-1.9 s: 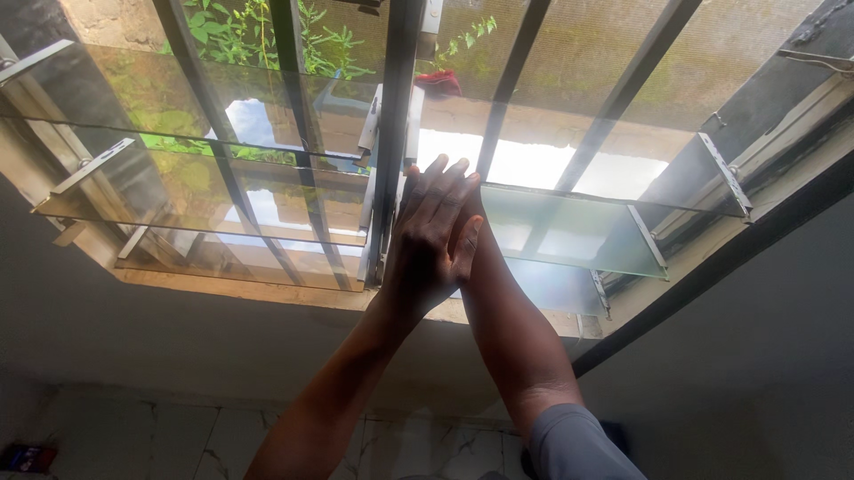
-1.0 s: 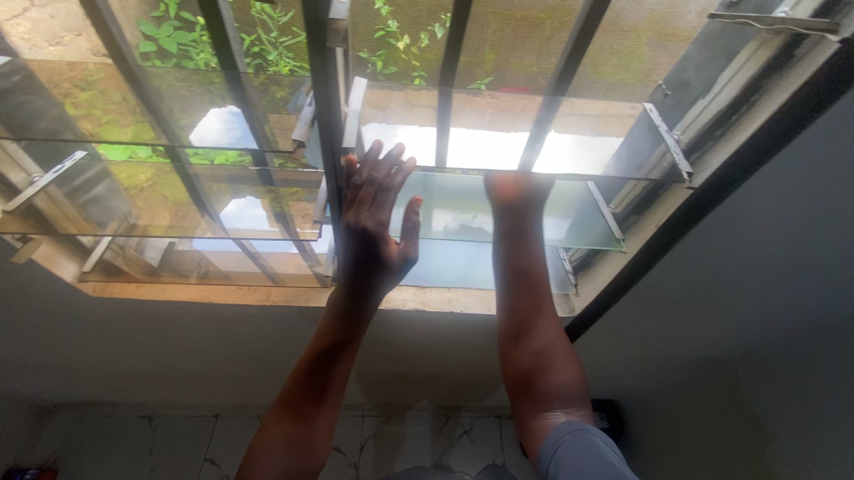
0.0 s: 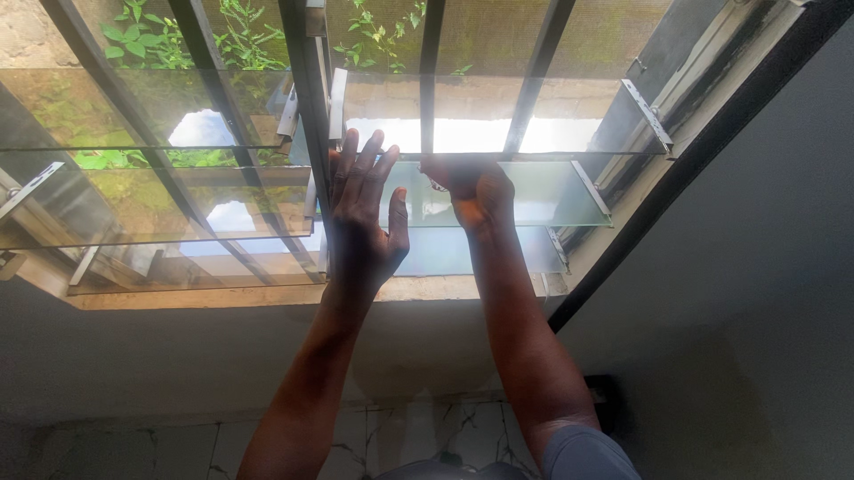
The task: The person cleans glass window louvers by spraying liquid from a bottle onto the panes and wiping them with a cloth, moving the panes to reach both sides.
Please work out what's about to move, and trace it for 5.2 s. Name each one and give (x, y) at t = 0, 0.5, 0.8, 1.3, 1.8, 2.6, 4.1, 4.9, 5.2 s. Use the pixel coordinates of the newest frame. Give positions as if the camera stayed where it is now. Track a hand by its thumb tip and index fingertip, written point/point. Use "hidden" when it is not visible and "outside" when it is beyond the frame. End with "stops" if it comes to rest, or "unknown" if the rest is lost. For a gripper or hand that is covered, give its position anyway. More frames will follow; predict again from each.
dark red cloth: (451, 168) (451, 173) (448, 179) (450, 195) (437, 209) (406, 168) (380, 167) (376, 228) (384, 227)
left hand: (393, 187)/(396, 149) (417, 198)/(426, 183) (446, 214)/(437, 178) (452, 223)/(440, 197) (431, 192)/(428, 191) (382, 186)/(374, 144) (363, 188)/(363, 154) (354, 208)/(355, 210) (358, 219)/(354, 207)
right hand: (478, 149)/(451, 148) (479, 157)/(458, 157) (467, 193)/(452, 163) (470, 193)/(438, 177) (460, 198)/(439, 185) (430, 147)/(390, 146) (396, 176)/(376, 150) (391, 237)/(390, 193) (413, 223)/(400, 213)

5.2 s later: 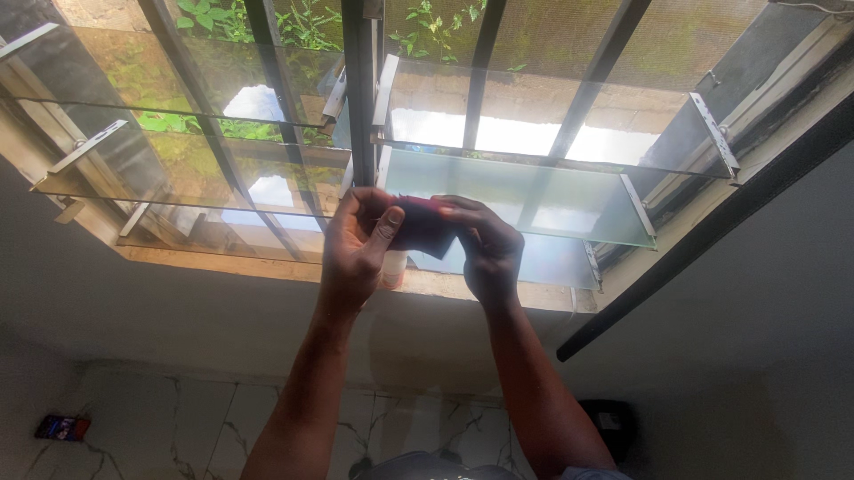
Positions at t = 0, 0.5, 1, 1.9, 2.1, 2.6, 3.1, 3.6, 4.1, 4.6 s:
dark red cloth: (422, 225) (423, 232) (439, 242) (426, 225) (424, 175) (439, 168) (607, 185) (649, 185) (563, 129) (481, 76)
left hand: (398, 214)/(394, 202) (397, 250)/(409, 191) (406, 254)/(423, 213) (408, 205)/(396, 182) (394, 182)/(402, 134) (424, 176)/(428, 133) (416, 174)/(434, 152) (413, 175)/(435, 161) (411, 180)/(437, 165) (412, 187)/(436, 172)
right hand: (450, 224)/(440, 213) (454, 228)/(448, 204) (452, 239)/(446, 226) (427, 225)/(413, 214) (445, 178)/(421, 153) (460, 166)/(432, 146) (647, 195)/(637, 179) (658, 184)/(661, 172) (567, 146)/(565, 135) (502, 115)/(495, 103)

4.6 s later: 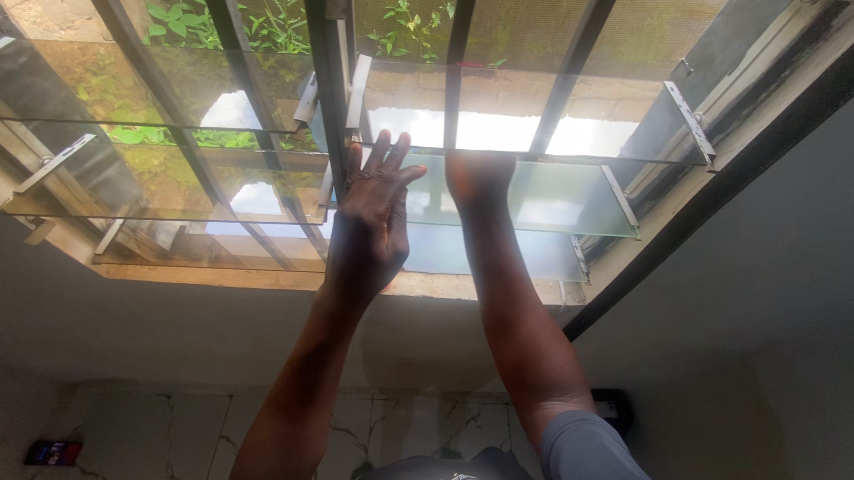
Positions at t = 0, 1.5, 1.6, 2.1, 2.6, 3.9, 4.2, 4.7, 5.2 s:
dark red cloth: (464, 69) (602, 175) (677, 146) (626, 137) (643, 140) (594, 134) (563, 128) (413, 121) (416, 132)
left hand: (399, 188)/(423, 172) (468, 226)/(480, 198) (486, 207)/(496, 178) (429, 158)/(450, 145) (415, 154)/(442, 134) (376, 161)/(402, 141) (343, 160)/(390, 145) (310, 157)/(394, 147) (331, 163)/(416, 152)
right hand: (487, 109)/(480, 96) (622, 194)/(628, 165) (678, 172)/(688, 140) (612, 147)/(596, 122) (655, 170)/(616, 143) (611, 159)/(582, 132) (562, 151)/(551, 118) (407, 161)/(386, 121) (436, 166)/(392, 145)

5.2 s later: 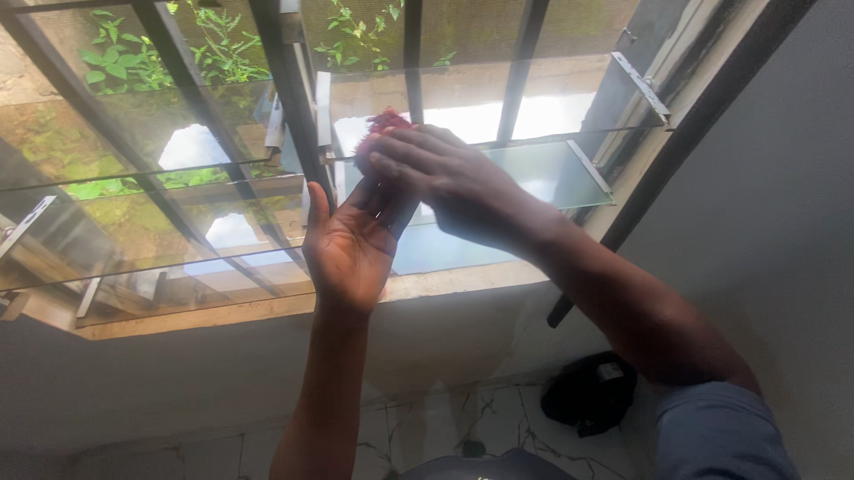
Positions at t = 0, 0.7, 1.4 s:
dark red cloth: (383, 139) (635, 70) (584, 97)
left hand: (303, 185)/(386, 159) (402, 162)/(480, 144) (464, 138)/(475, 134)
right hand: (409, 169)/(362, 156) (653, 84)/(625, 58) (614, 123)/(569, 92)

